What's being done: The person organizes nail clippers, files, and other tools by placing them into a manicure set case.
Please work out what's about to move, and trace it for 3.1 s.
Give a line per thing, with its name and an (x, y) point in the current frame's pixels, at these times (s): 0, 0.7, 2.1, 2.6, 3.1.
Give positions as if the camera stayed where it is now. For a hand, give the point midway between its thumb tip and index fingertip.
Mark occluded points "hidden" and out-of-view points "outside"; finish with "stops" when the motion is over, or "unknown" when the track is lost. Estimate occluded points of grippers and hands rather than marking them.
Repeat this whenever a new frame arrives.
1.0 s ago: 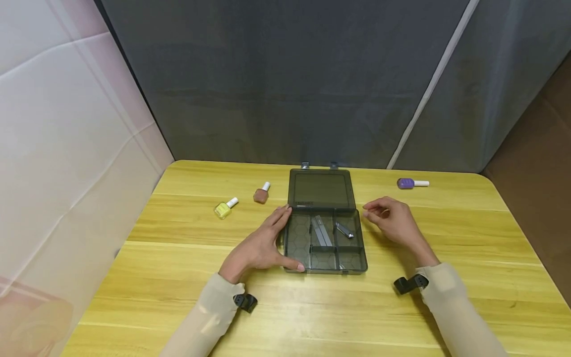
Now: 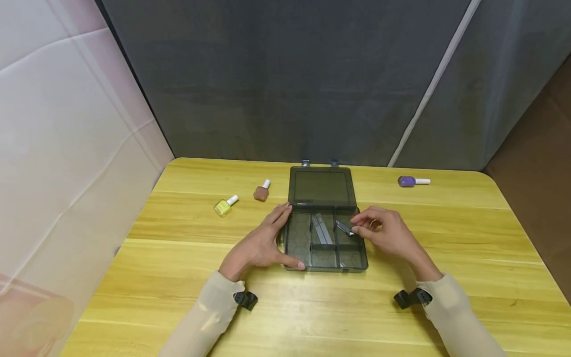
small clear plastic piece: (352, 226) (346, 245) (343, 255) stops
right hand: (340, 227) (334, 246) (341, 231) unknown

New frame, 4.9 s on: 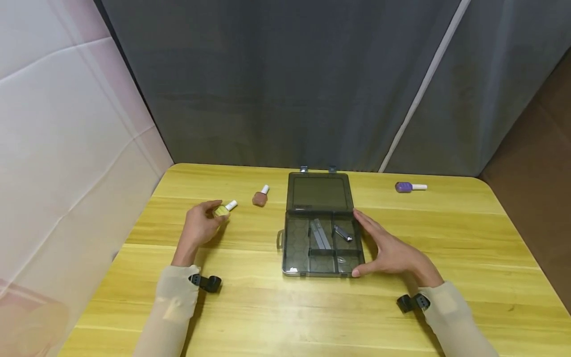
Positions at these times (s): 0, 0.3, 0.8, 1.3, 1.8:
yellow nail polish bottle: (225, 209) (227, 210) (231, 207) (243, 205) hidden
left hand: (213, 208) (214, 209) (218, 206) (232, 206) unknown

